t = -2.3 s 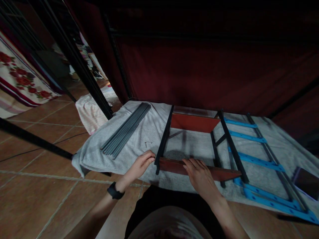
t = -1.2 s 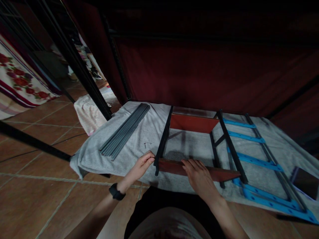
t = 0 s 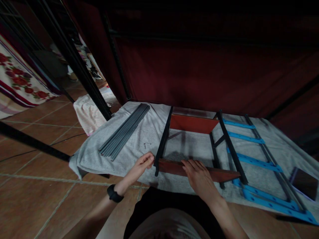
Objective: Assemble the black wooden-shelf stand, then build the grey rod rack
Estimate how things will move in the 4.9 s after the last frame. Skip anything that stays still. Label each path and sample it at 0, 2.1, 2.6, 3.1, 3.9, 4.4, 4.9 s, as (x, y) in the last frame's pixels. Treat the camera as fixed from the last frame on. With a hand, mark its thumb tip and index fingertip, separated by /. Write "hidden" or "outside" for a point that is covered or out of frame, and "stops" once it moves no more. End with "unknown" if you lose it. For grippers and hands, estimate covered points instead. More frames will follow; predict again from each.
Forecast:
left hand: (154, 157)/(152, 164) (159, 157)/(155, 160) (159, 156)/(151, 166) (161, 156)/(152, 164) (159, 156)/(156, 154) stops
right hand: (186, 169)/(181, 163) (197, 169)/(192, 164) (197, 169)/(193, 164) (224, 169)/(218, 160) (251, 173)/(246, 176) (248, 171)/(247, 178) (252, 169)/(248, 177)

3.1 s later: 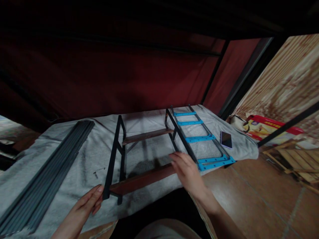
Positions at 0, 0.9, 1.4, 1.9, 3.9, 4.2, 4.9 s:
black stand with wooden shelves: (148, 156) (152, 154) (151, 154) (152, 154) (151, 150) stops
left hand: (107, 186)/(99, 202) (109, 184)/(109, 183) stops
right hand: (175, 163)/(169, 157) (195, 154)/(194, 157) (194, 153)/(195, 159) (195, 151)/(196, 157) (148, 121)/(143, 122) (148, 122)/(143, 122) (145, 123)/(143, 124)

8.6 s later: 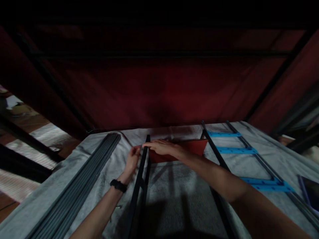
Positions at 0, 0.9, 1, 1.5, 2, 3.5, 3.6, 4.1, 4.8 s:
black stand with wooden shelves: (181, 189) (181, 187) (181, 187) (183, 181) hidden (182, 189) (182, 188) (183, 191) (184, 192)
left hand: (140, 145)/(141, 144) (161, 147)/(160, 146) (162, 147)/(161, 146) (193, 146)/(195, 136) unknown
right hand: (150, 149)/(142, 148) (221, 137)/(218, 135) (220, 142)/(218, 141) unknown

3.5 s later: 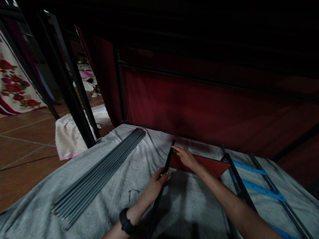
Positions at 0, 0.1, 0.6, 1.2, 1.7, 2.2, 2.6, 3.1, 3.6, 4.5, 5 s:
small metal hex key: (135, 191) (135, 191) (135, 191) (135, 191) (135, 191) (153, 167) (164, 151) (166, 148) (167, 149) (168, 150) (169, 151)
left hand: (170, 173)/(170, 170) (170, 172)/(170, 170) (170, 172)/(172, 170) (166, 170)/(170, 170) (131, 187)/(136, 187) unknown

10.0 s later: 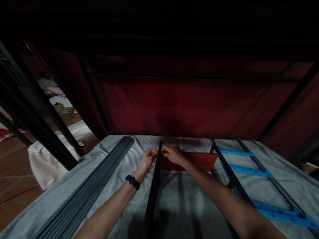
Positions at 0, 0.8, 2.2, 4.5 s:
black stand with wooden shelves: (192, 196) (192, 197) (194, 204) (184, 192)
left hand: (159, 151)/(157, 153) (159, 150)/(157, 154) (158, 148)/(155, 147) (217, 156)/(219, 154)
right hand: (166, 155)/(161, 153) (165, 155)/(161, 153) (235, 163)/(229, 157) (211, 166)/(209, 167)

